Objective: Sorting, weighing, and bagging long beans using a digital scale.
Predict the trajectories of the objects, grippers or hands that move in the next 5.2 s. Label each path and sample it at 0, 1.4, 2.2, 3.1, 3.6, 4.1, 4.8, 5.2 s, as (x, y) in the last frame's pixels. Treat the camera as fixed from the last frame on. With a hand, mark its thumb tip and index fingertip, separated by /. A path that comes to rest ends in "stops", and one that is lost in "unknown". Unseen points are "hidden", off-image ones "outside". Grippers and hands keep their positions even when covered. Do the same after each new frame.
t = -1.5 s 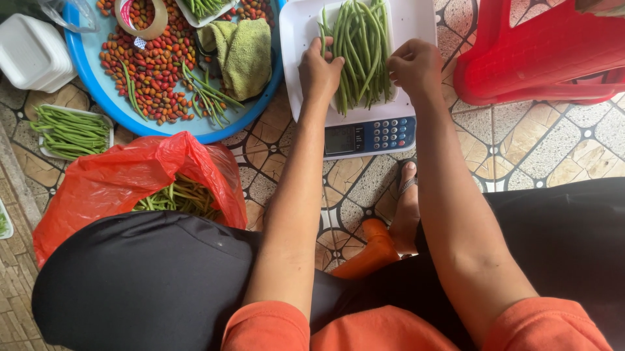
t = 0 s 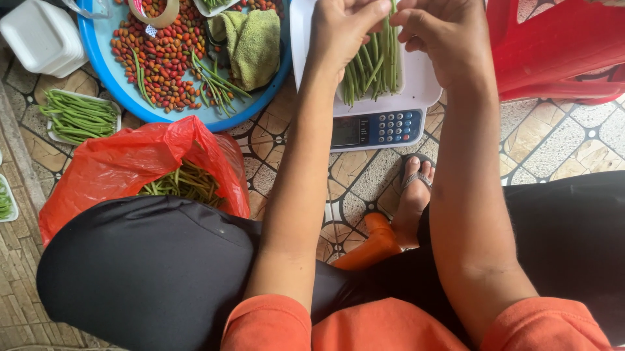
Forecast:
white digital scale: (371, 80) (371, 80) (371, 80) (375, 77) (388, 33) outside outside outside
white tray of green beans: (372, 54) (372, 54) (372, 54) (372, 54) outside outside outside outside
left hand: (384, 7)/(382, 3) (272, 22)/(280, 30) (285, 95)/(290, 97) (305, 83)/(316, 84) (325, 36)/(335, 32) outside outside outside
right hand: (399, 12)/(399, 9) (454, 9)/(441, 3) (460, 72)/(450, 74) (449, 77)/(438, 87) (456, 33)/(449, 42) outside outside outside

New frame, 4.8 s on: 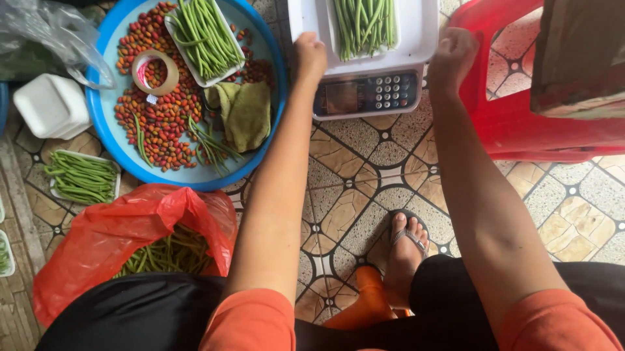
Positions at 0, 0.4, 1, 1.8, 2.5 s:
white digital scale: (366, 51) (366, 51) (366, 51) (384, 14) outside
white tray of green beans: (363, 15) (368, 15) outside outside outside
left hand: (314, 47)/(317, 45) (337, 57)/(342, 48) (314, 72)/(309, 62) (348, 80)/(331, 79) (500, 108)/(499, 114)
right hand: (449, 43)/(444, 45) (406, 39)/(406, 34) outside outside outside

